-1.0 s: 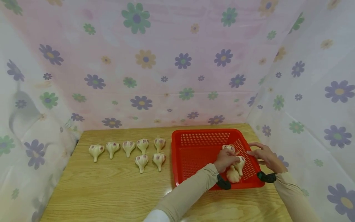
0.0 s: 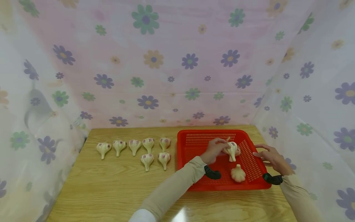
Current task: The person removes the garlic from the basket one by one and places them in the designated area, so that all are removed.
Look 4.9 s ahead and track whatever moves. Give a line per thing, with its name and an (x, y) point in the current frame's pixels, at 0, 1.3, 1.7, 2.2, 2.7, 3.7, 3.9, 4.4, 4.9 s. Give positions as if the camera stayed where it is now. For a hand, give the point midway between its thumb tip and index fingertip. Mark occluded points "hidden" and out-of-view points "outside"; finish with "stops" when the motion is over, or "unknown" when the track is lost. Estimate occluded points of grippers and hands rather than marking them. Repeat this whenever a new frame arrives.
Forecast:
white garlic bulb with purple marks: (231, 150) (202, 148) (188, 151) (173, 154) (158, 154) (136, 160) (133, 162) stops
left hand: (234, 145) (205, 141) (191, 145) (175, 147) (159, 147) (137, 155) (136, 156) stops

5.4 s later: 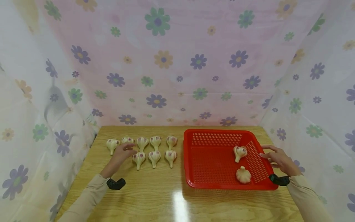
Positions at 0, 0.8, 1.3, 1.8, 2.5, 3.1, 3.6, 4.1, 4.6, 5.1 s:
left hand: (141, 148) (163, 146) (180, 144) (195, 143) (208, 140) (221, 142) (233, 144) (237, 148) (248, 152) (251, 155)

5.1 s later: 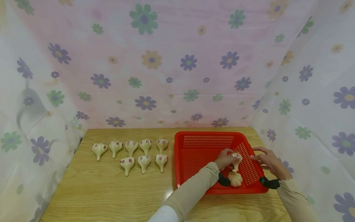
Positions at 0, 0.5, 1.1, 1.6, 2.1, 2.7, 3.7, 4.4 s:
white garlic bulb with purple marks: (236, 160) (240, 159) (234, 154) (223, 152) (205, 156) (189, 160) (163, 161) (149, 158)
left hand: (243, 157) (249, 156) (244, 152) (232, 149) (214, 153) (197, 157) (169, 156) (155, 152)

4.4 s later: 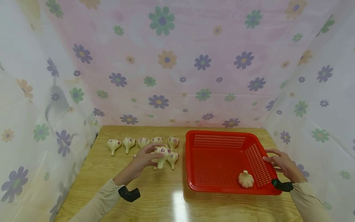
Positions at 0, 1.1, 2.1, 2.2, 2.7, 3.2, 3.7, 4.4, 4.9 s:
white garlic bulb with purple marks: (162, 155) (144, 152) (131, 153) (129, 153) (123, 157) (124, 160) stops
left hand: (168, 149) (149, 146) (134, 147) (132, 148) (127, 153) (130, 155) (131, 157) stops

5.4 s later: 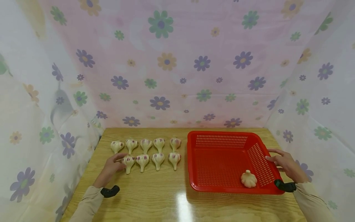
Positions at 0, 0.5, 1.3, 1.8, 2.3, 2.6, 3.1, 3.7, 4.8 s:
left hand: (130, 160) (133, 149) (161, 144) (177, 142) (195, 142) (204, 142) (222, 148) (238, 156) (266, 179)

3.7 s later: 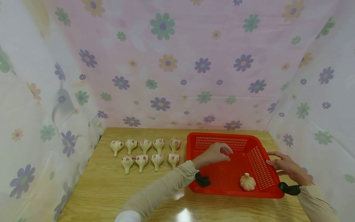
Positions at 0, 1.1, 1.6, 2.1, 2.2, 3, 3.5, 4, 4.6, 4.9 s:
cream garlic bulb with purple marks: (247, 182) (248, 183) (235, 178) (232, 180) (232, 180) (234, 184) (234, 177) (225, 164) (215, 159) (211, 159)
left hand: (237, 158) (265, 182) (250, 178) (244, 178) (244, 178) (241, 183) (241, 175) (231, 161) (219, 155) (214, 154)

